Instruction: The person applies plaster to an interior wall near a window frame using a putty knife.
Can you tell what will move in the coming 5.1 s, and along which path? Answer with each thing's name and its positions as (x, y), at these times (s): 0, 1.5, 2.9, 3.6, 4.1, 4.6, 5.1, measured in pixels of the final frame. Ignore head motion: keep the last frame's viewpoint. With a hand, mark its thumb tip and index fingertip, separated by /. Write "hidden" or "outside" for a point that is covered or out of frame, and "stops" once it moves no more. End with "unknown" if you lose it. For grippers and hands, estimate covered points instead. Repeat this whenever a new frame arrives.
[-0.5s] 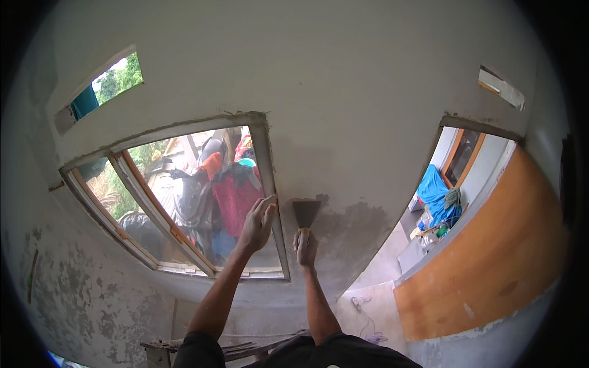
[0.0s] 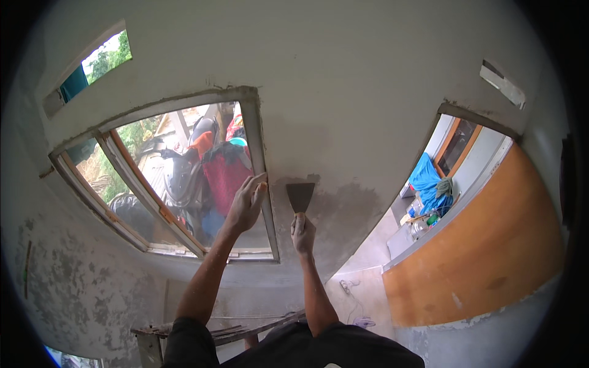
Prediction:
metal putty knife: (300, 201) (304, 188) (300, 171) (300, 203) (297, 196) (299, 201) (296, 222)
right hand: (299, 210)/(292, 221) (305, 205)/(299, 217) (302, 192)/(298, 206) (300, 215)/(295, 230) (298, 208)/(294, 221) (301, 213)/(295, 228) (297, 234)/(293, 246)

